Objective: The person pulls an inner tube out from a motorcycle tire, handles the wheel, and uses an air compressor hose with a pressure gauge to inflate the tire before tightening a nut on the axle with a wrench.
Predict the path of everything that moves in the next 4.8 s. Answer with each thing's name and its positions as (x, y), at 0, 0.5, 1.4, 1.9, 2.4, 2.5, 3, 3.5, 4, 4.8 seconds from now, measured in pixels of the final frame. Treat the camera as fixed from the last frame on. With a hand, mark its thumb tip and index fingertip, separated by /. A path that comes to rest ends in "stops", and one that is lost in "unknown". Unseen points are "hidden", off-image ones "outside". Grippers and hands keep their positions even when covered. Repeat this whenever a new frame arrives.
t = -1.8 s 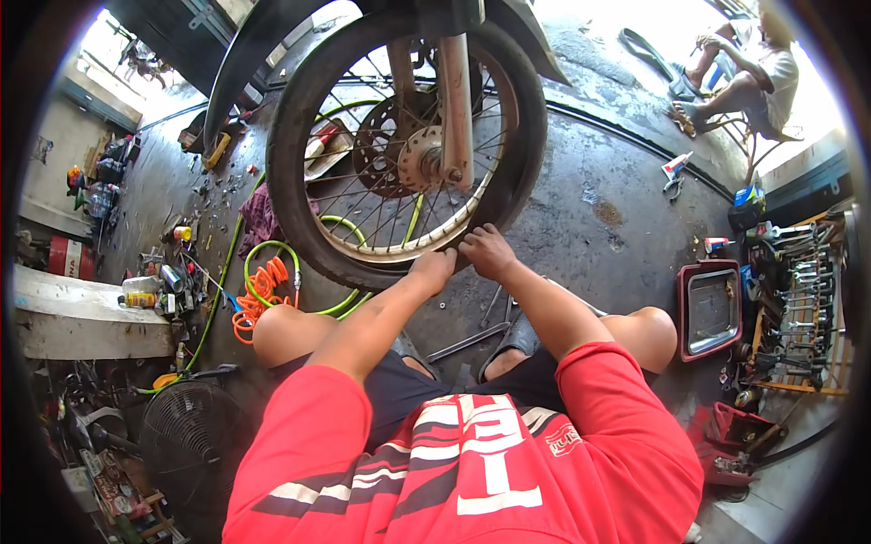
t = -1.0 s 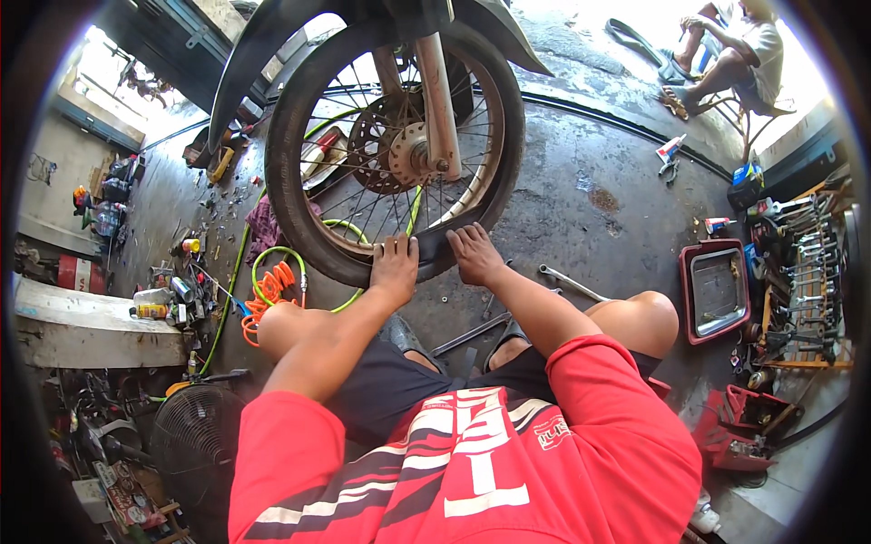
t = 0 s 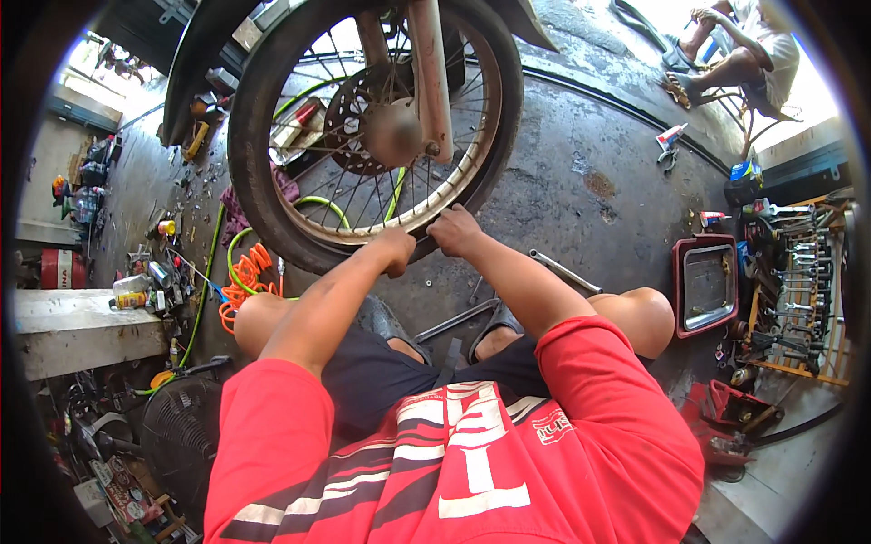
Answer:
small steel wrench: hidden (501, 286) (501, 286) (501, 286) (501, 286) (501, 286) (486, 281) (501, 207) (498, 225) (489, 189)
left hand: (393, 274)/(400, 258) (399, 256)/(402, 249) (421, 243)/(422, 237) (395, 265)/(393, 252) (373, 266)/(371, 247) (390, 253)/(385, 232) (260, 195)/(260, 193) (228, 192)/(219, 191) (282, 162)/(261, 160) (291, 194)/(252, 197)
right hand: (448, 243)/(441, 240) (462, 226)/(459, 218) (456, 231)/(450, 223) (459, 227)/(452, 220) (481, 187)/(477, 175) (510, 188)/(505, 181) (506, 279)/(501, 275) (503, 218)/(506, 215) (510, 215)/(506, 214) (504, 174)/(497, 173)

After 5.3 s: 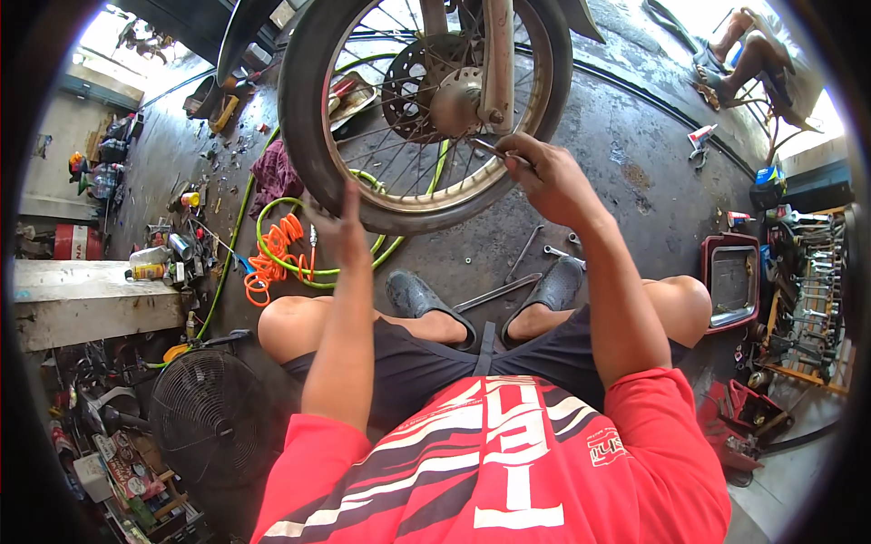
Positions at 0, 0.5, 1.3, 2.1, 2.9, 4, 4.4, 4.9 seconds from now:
small steel wrench: (501, 154) (477, 190) (391, 200) (412, 197) (408, 212) (375, 254) (411, 189) (409, 194)
left hand: (356, 182)/(318, 181) (388, 200)/(350, 192) (382, 211)/(359, 193) (335, 161)/(319, 133) (329, 136)/(319, 106) (322, 96)/(313, 94) (330, 93)/(317, 89) (331, 94)/(318, 85)
right hand: (514, 160)/(509, 151) (522, 197)/(505, 192) (424, 212)/(409, 211) (459, 219)/(454, 216) (436, 230)/(441, 223) (425, 270)/(424, 259) (467, 194)/(455, 196) (467, 200)/(457, 202)

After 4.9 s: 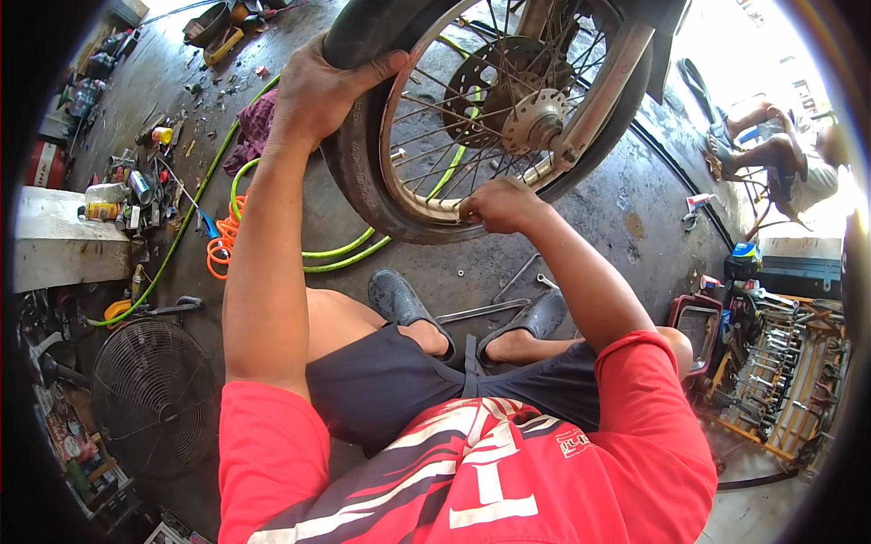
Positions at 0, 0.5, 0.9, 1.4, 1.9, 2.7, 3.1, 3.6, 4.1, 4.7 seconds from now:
small steel wrench: (467, 218) (430, 241) (420, 232) (446, 228) (434, 223) (465, 207) (450, 211) (396, 224) (427, 269) (452, 214)
left hand: (407, 62)/(381, 44) (417, 31)/(340, 8) (378, 168)/(345, 145) (381, 91)/(352, 82) (389, 84)/(347, 75) (386, 143)/(351, 131) (389, 129)/(355, 114) (409, 72)/(334, 43) (371, 114)/(352, 112) (374, 109)/(353, 106)
right hand: (484, 217)/(471, 215) (428, 239)/(432, 228) (413, 236)/(415, 225) (455, 239)/(445, 225) (446, 233)/(437, 221) (469, 216)/(454, 208) (465, 215)/(445, 215) (390, 229)/(398, 217) (430, 267)/(430, 252) (462, 214)/(450, 213)

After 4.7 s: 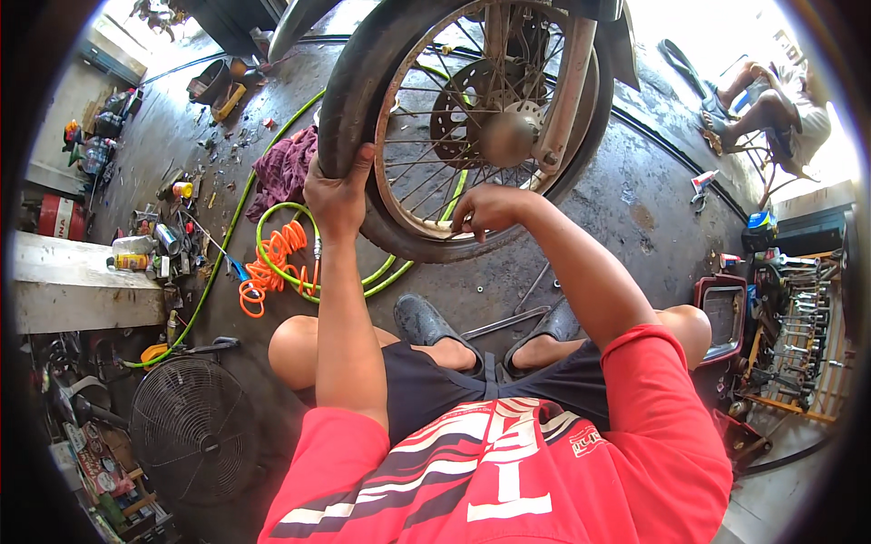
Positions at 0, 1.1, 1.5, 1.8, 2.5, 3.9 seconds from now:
small steel wrench: (461, 233) (453, 231) (418, 249) (408, 251) (459, 235) (437, 299)
left hand: (373, 147)/(356, 147) (389, 123)/(360, 129) (389, 104)/(352, 107) (378, 184)/(353, 184) (379, 141)/(359, 146) (375, 141)/(361, 142)
right hand: (470, 231)/(460, 232) (451, 236)/(442, 235) (414, 256)/(420, 242) (408, 260)/(413, 244) (464, 237)/(453, 235) (437, 301)/(437, 275)

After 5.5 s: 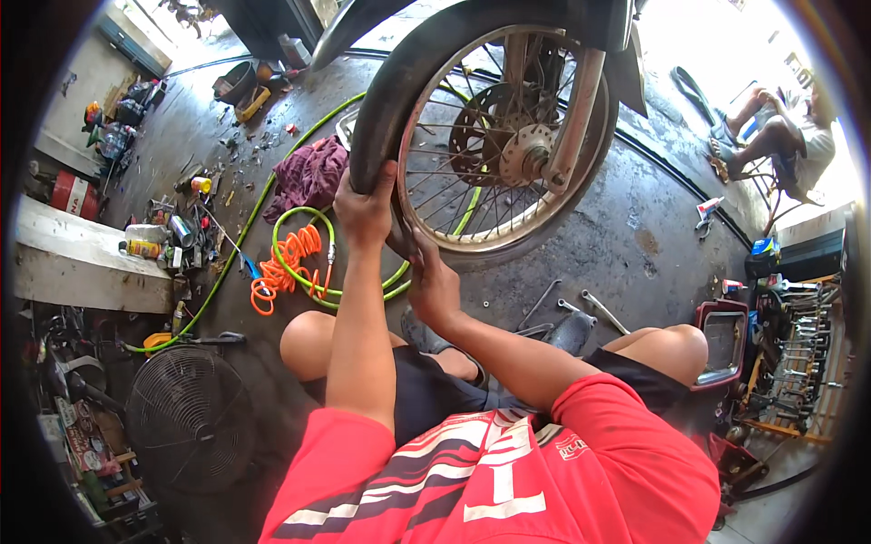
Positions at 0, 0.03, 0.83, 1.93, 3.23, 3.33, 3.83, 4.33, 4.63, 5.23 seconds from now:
small steel wrench: (414, 245) (412, 244) (447, 238) (416, 248) (445, 258) (443, 256) (414, 259) (415, 252) (450, 312) (484, 312)
left hand: (397, 168)/(377, 166) (397, 165)/(378, 164) (408, 156)/(383, 158) (397, 157)/(379, 163) (399, 143)/(375, 149) (403, 135)/(378, 143) (405, 122)/(370, 124) (401, 174)/(374, 175) (409, 137)/(371, 135) (393, 172)/(372, 159)
right hand: (415, 267)/(419, 240) (420, 276)/(422, 249) (458, 240)/(446, 238) (421, 263)/(424, 232) (454, 263)/(454, 251) (451, 264)/(453, 257) (407, 262)/(411, 269) (415, 261)/(426, 267) (456, 323)/(465, 318) (414, 250)/(424, 197)

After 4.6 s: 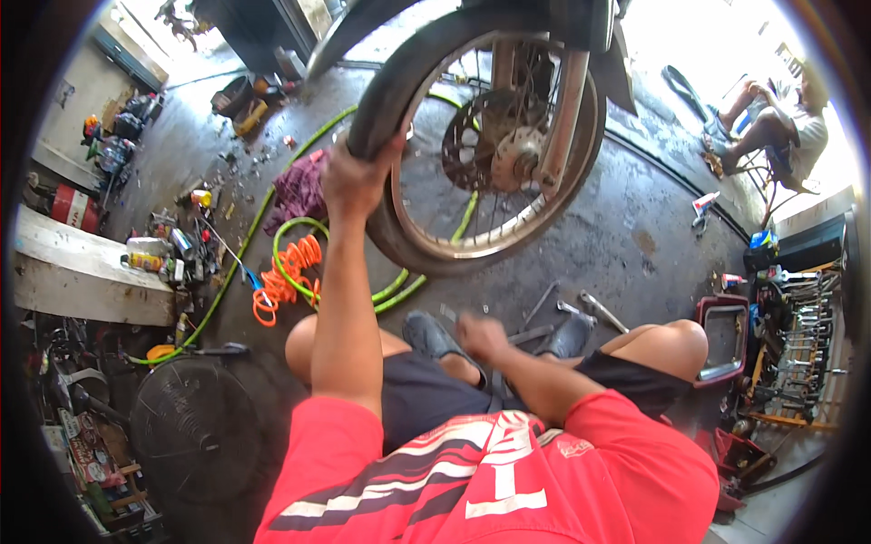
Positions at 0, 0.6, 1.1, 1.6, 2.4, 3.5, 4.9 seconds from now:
spoked motorcycle wheel with black tire: (479, 141) (483, 145) (479, 139) (484, 142) (472, 141) (470, 141) (440, 147)
small steel wrench: (453, 318) (487, 318) stops
left hand: (410, 145)/(373, 144) (395, 179)/(374, 167) (400, 193)/(384, 179) (412, 222)/(379, 206) (436, 282)/(408, 270) (403, 239)/(373, 221) (512, 224)/(497, 214)
right hand: (459, 328)/(468, 324) (417, 255)/(426, 203) (406, 248)/(420, 208) (503, 255)/(523, 242) (522, 251)/(531, 248) (519, 252)/(530, 251) (553, 232)/(526, 217)

